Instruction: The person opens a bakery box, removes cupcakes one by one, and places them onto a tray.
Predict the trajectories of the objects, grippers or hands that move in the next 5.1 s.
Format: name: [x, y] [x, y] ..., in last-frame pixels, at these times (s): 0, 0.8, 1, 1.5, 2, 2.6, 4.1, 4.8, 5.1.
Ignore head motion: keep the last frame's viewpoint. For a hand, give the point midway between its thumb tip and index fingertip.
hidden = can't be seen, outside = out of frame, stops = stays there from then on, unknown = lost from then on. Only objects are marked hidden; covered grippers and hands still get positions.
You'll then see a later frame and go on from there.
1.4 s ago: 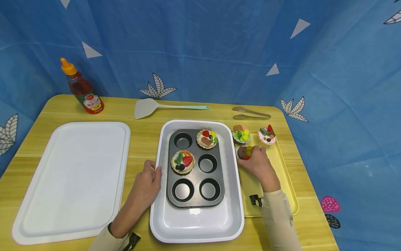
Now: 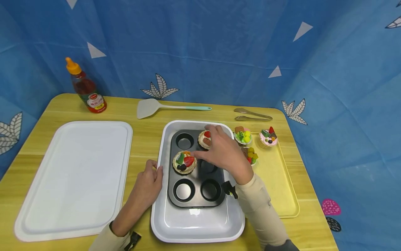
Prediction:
cream cupcake with green leaf, strawberry and dark berries: [184, 162] [184, 162] [184, 161] [183, 161] [184, 159] [190, 154] [278, 151] [272, 156] [271, 156]
right hand: [200, 140] [183, 159] [183, 162] [185, 162] [186, 161] [193, 154] [276, 154] [271, 157] [270, 157]

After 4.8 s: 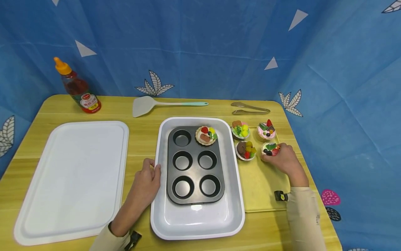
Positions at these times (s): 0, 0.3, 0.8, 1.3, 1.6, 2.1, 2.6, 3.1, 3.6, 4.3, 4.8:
cream cupcake with strawberry, brown biscuit and yellow fruit: [206, 135] [206, 135] [206, 135] [206, 135] [206, 135] [206, 135] [205, 135] [205, 135] [206, 134] [208, 130] [235, 132]
right hand: [270, 151] [269, 152] [271, 149] [257, 132] [232, 126] [205, 126] [203, 134] [204, 136] [204, 139] [208, 133] [234, 131]

